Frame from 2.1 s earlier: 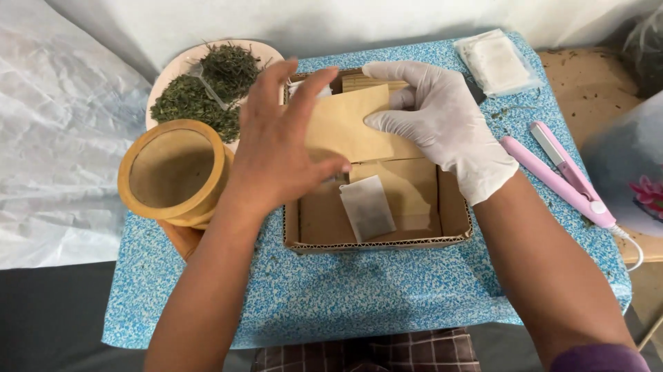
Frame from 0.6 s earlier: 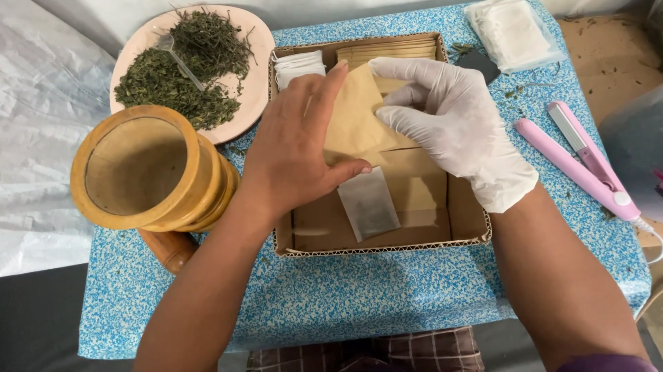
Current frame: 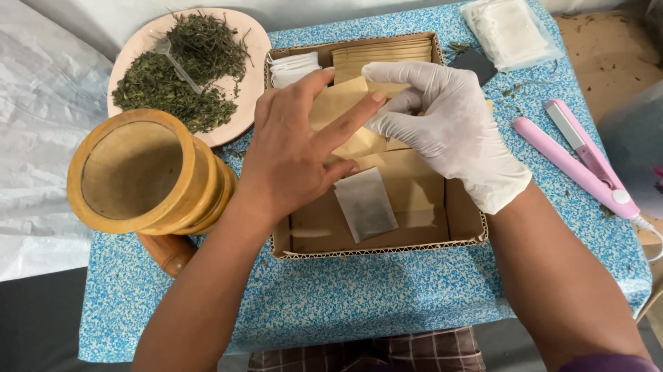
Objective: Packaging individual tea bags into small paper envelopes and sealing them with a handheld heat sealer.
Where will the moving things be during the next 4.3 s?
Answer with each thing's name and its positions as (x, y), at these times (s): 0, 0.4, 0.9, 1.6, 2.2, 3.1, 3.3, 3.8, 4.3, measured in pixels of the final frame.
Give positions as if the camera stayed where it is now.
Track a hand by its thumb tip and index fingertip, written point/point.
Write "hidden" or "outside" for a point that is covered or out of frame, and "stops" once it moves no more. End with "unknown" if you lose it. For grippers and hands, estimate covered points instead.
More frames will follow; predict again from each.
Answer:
left hand: (356, 162)/(374, 97) (362, 164)/(358, 100) (364, 162)/(363, 103) (362, 170)/(349, 81) (333, 161)/(321, 87) (334, 171)/(334, 87) (339, 172)/(335, 81) (352, 163)/(340, 81) (354, 169)/(343, 86)
right hand: (371, 116)/(367, 74) (377, 110)/(364, 78) (380, 112)/(368, 61) (367, 119)/(370, 53) (379, 109)/(372, 44) (385, 129)/(364, 46) (390, 138)/(369, 40) (384, 132)/(368, 41) (389, 137)/(374, 33)

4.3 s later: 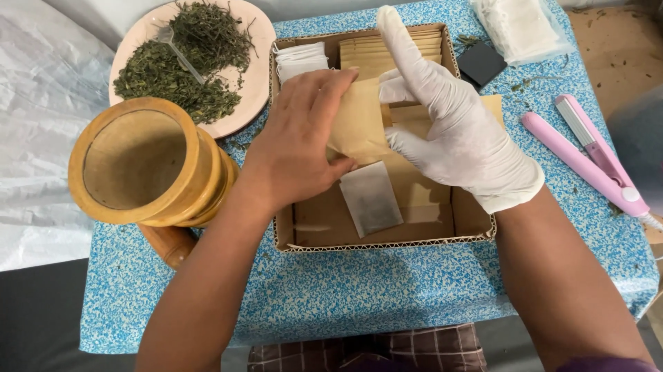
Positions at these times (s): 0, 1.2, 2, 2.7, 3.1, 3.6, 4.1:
brown paper envelope: (352, 120) (352, 122) (348, 129) (343, 119) (327, 105) (329, 105) (346, 129)
white filled tea bag: (371, 199) (371, 199) (371, 199) (371, 199) (371, 199) (371, 195) (394, 117)
left hand: (361, 162)/(352, 76) (361, 167)/(352, 75) (363, 166)/(350, 87) (357, 148)/(335, 73) (348, 133)/(318, 77) (348, 133)/(319, 77) (364, 168)/(345, 97)
right hand: (399, 129)/(388, 19) (397, 130)/(386, 27) (373, 120)/(371, 46) (391, 110)/(384, 80) (374, 181)/(381, 165) (378, 173)/(385, 162) (413, 95)/(407, 91)

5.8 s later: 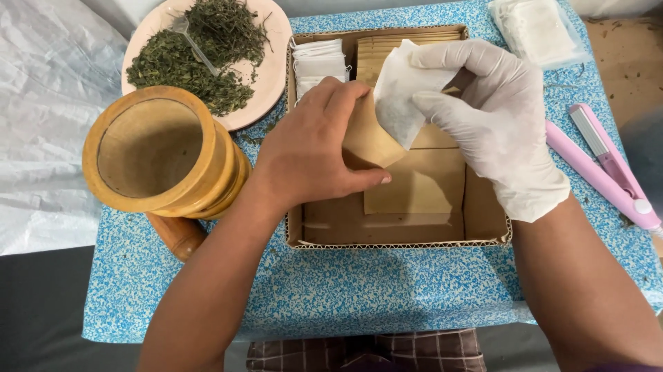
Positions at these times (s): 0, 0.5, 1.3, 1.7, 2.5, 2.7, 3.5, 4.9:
white filled tea bag: (410, 93) (412, 87) (401, 87) (394, 94) (393, 96) (392, 94) (388, 100) hidden
left hand: (386, 181)/(367, 96) (388, 181)/(367, 93) (390, 170)/(359, 81) (390, 169)/(358, 81) (389, 167)/(358, 82) (388, 168)/(359, 81) (389, 163)/(358, 80) (387, 169)/(359, 82)
right hand: (419, 96)/(418, 61) (409, 97)/(428, 53) (412, 106)/(413, 68) (403, 118)/(403, 85) (406, 122)/(415, 53) (419, 114)/(436, 38) (407, 128)/(413, 55) (394, 147)/(393, 67)

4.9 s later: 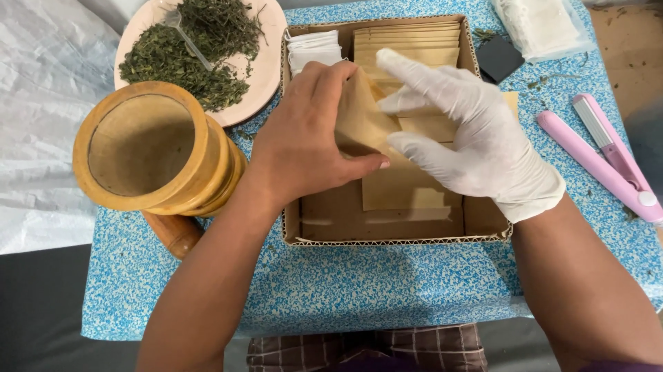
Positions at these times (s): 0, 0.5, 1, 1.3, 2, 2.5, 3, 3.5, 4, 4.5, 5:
pink handheld heat sealer: (603, 161) (603, 161) (603, 161) (603, 161) (603, 161) (603, 161) (603, 161) (603, 161) (608, 160) (647, 168) (507, 92)
left hand: (384, 164)/(354, 74) (384, 166)/(357, 74) (384, 162)/(356, 68) (382, 164)/(361, 64) (380, 167)/(351, 73) (381, 159)/(359, 80) (490, 178)/(466, 53) (598, 195)/(603, 79) (614, 232)/(586, 141) (569, 159)/(571, 147) (397, 163)/(377, 80)
right hand: (391, 141)/(387, 58) (390, 138)/(391, 56) (390, 136)/(390, 54) (388, 137)/(383, 58) (390, 130)/(377, 65) (401, 114)/(391, 56) (484, 124)/(477, 57) (607, 131)/(650, 96) (576, 174)/(613, 131) (589, 186)/(661, 107) (485, 117)/(501, 40)

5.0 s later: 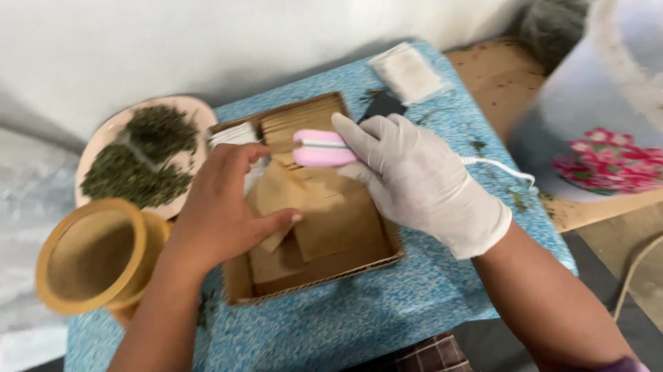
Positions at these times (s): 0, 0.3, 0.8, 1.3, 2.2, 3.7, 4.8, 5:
brown paper envelope: (280, 198) (279, 196) (281, 191) (268, 182) (257, 180) (272, 201) stops
pink handheld heat sealer: (347, 151) (281, 147) (292, 148) (294, 156) (285, 155) (295, 175) (281, 171) (279, 173)
left hand: (299, 215)/(269, 157) (302, 229)/(258, 164) (297, 223)/(256, 165) (291, 203)/(241, 160) (258, 172)/(240, 148) (271, 231)/(246, 152) (269, 197)/(273, 174) (265, 194)/(272, 173)
right hand: (346, 168)/(336, 116) (282, 163)/(280, 119) (296, 168)/(291, 119) (295, 176)/(294, 125) (288, 173)/(281, 133) (306, 184)/(289, 153) (288, 183)/(275, 149) (287, 186)/(273, 153)

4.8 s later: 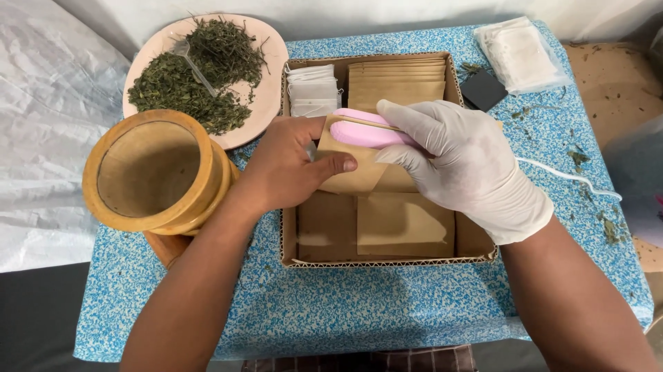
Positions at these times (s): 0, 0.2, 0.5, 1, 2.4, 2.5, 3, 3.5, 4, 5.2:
brown paper envelope: (354, 161) (355, 162) (353, 166) (355, 159) (366, 137) (366, 138) (360, 159) (362, 160) (366, 154) (368, 148)
pink handheld heat sealer: (387, 132) (388, 134) (386, 133) (388, 116) (398, 116) (398, 117) (390, 123) (392, 127) stops
left hand: (356, 160)/(365, 134) (357, 155)/(366, 132) (369, 142)/(365, 113) (373, 119)/(362, 104) (372, 138)/(359, 104) (373, 139)/(353, 114) (389, 149)/(372, 96) (391, 153)/(369, 97) (385, 149)/(372, 115) (394, 152)/(371, 107)
right hand: (383, 149)/(383, 105) (384, 152)/(383, 109) (378, 149)/(387, 107) (383, 121)/(405, 135) (404, 112)/(437, 145) (403, 116)/(421, 143) (391, 120)/(416, 147) (390, 124)/(412, 147) (398, 121)/(428, 147) (395, 125)/(414, 148)

